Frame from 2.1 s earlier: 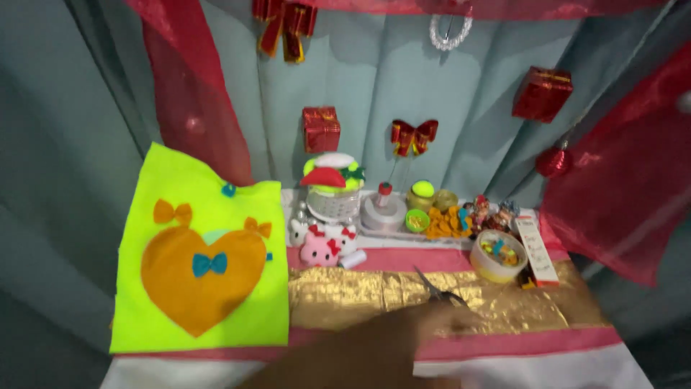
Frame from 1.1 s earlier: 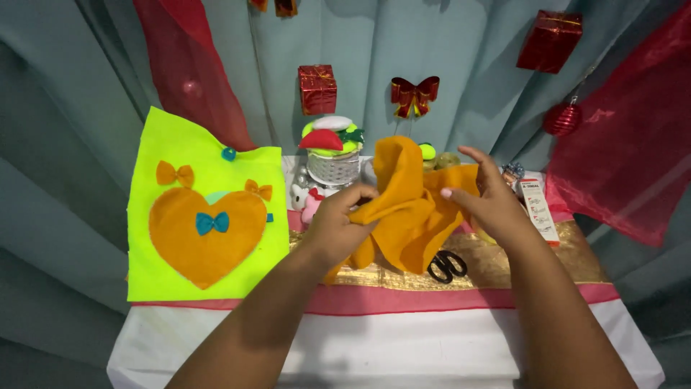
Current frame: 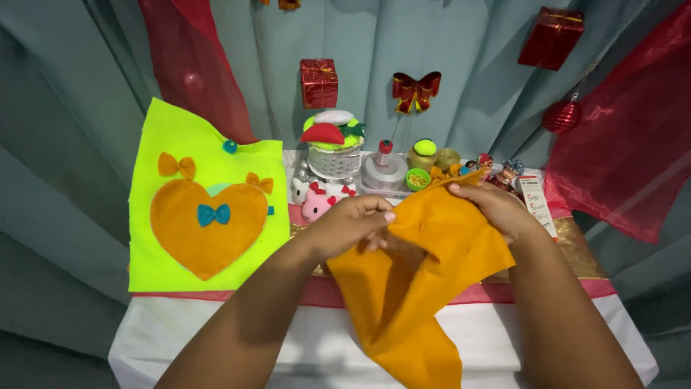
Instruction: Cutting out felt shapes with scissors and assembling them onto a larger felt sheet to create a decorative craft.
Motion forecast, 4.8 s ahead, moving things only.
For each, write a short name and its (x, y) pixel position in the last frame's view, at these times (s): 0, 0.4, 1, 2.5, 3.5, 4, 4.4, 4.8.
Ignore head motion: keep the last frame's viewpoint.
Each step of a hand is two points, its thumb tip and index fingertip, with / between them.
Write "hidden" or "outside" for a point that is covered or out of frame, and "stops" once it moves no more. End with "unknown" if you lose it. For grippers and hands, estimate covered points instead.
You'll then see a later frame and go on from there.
large orange felt sheet: (419, 276) (409, 284) (366, 267) (352, 279) (352, 260) stops
black-handled scissors: hidden hidden hidden (436, 250) (437, 303) (426, 291) (431, 292) (433, 294)
left hand: (392, 222)/(403, 214) (425, 242)/(424, 235) (352, 199)/(363, 189) (365, 197)/(370, 198) (353, 169)/(359, 168) stops
right hand: (450, 195)/(442, 188) (427, 196)/(429, 190) (431, 221)/(424, 222) (442, 267)/(439, 248) (434, 327)/(430, 292) (429, 312)/(420, 283) (436, 309)/(421, 282) (438, 309)/(424, 284)

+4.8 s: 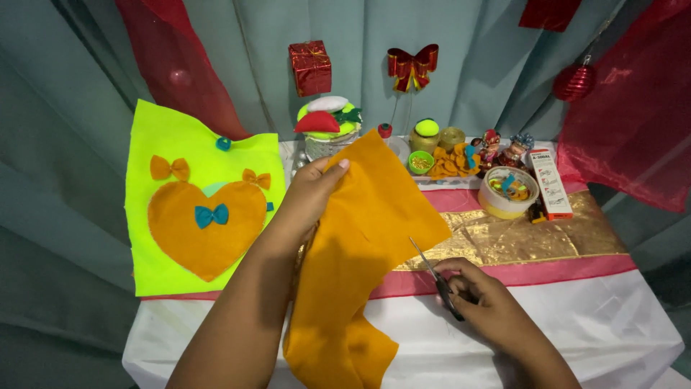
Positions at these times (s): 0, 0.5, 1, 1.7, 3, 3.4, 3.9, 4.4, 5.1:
large orange felt sheet: (352, 251) (353, 250) (357, 264) (358, 264) (357, 263) (356, 266) (357, 267) (349, 269) (354, 275)
left hand: (348, 161)/(356, 159) (348, 160)/(360, 155) (365, 174)/(371, 172) (365, 172)/(374, 170) (360, 169)/(368, 167) (367, 177)/(376, 176) (371, 180)/(380, 179) (373, 196)/(379, 184) (383, 198)/(390, 179)

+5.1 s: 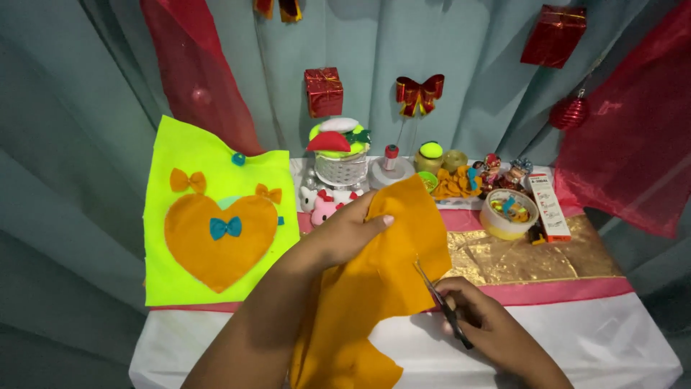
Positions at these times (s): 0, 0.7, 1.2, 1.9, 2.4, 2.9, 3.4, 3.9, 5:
large orange felt sheet: (362, 290) (361, 294) (358, 295) (358, 306) (359, 310) (358, 318) (359, 326) (363, 327) (365, 322)
black-handled scissors: (444, 307) (436, 293) (436, 294) (434, 290) (435, 290) stops
left hand: (391, 215)/(397, 197) (397, 225)/(405, 205) (398, 232)/(405, 208) (404, 250)/(411, 219) (409, 259)/(416, 224) (412, 273)/(421, 231) (411, 284)/(431, 244) (413, 297)/(433, 273) (420, 270)/(425, 263)
right hand: (443, 321)/(434, 292) (431, 308)/(426, 286) (439, 305)/(429, 288) (428, 304)/(425, 280) (430, 301)/(427, 278) (430, 300)/(429, 274) (435, 302)/(432, 273) (431, 304)/(427, 275) (429, 295)/(418, 271)

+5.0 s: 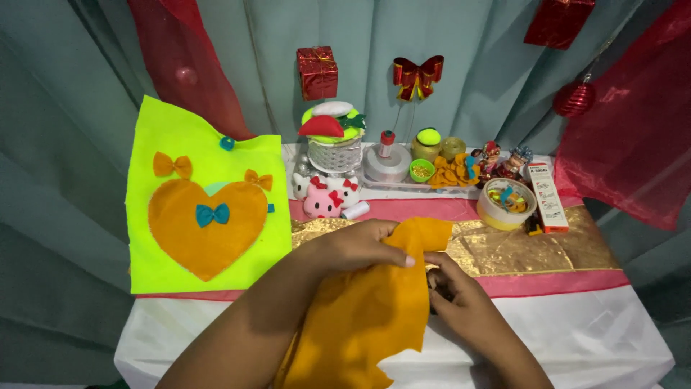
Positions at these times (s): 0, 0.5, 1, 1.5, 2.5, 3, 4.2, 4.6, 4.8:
large orange felt sheet: (356, 313) (342, 299) (333, 291) (344, 331) stops
black-handled scissors: (434, 281) (478, 244) (482, 160) (474, 166) (443, 221) (442, 231) stops
orange felt strip: hidden (411, 207) (432, 196) (429, 202) (382, 195) (396, 207) stops
left hand: (413, 262)/(419, 254) (399, 216)/(404, 216) (343, 200)/(345, 153) (410, 240)/(429, 223) (377, 218)/(396, 188) (390, 236)/(409, 206) stops
right hand: (422, 287)/(411, 263) (450, 256)/(483, 217) (453, 173)/(483, 137) (447, 173)/(476, 145) (430, 239)/(422, 207) (434, 252)/(421, 223) stops

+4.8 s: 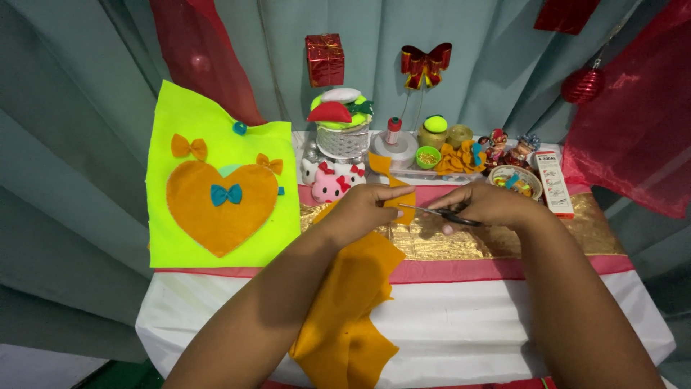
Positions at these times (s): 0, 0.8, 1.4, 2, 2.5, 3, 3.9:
black-handled scissors: (447, 215) (435, 218) (435, 219) (444, 188) (488, 153) (440, 184) (407, 203)
orange felt strip: (399, 190) (397, 195) (404, 205) (394, 182) (407, 226) (408, 246) (408, 246)
small orange felt piece: hidden hidden hidden (404, 204) (443, 167) (405, 177) (374, 170)
left hand: (397, 219)/(411, 194) (404, 222)/(418, 197) (405, 226)/(419, 198) (403, 208)/(404, 170) (417, 233)/(429, 218) (411, 189)/(414, 173) (377, 176)/(381, 158)
right hand: (437, 238)/(426, 211) (427, 242)/(415, 212) (428, 241)/(414, 212) (420, 207)/(424, 170) (458, 166)/(483, 138) (417, 183)/(442, 163) (388, 209)/(396, 189)

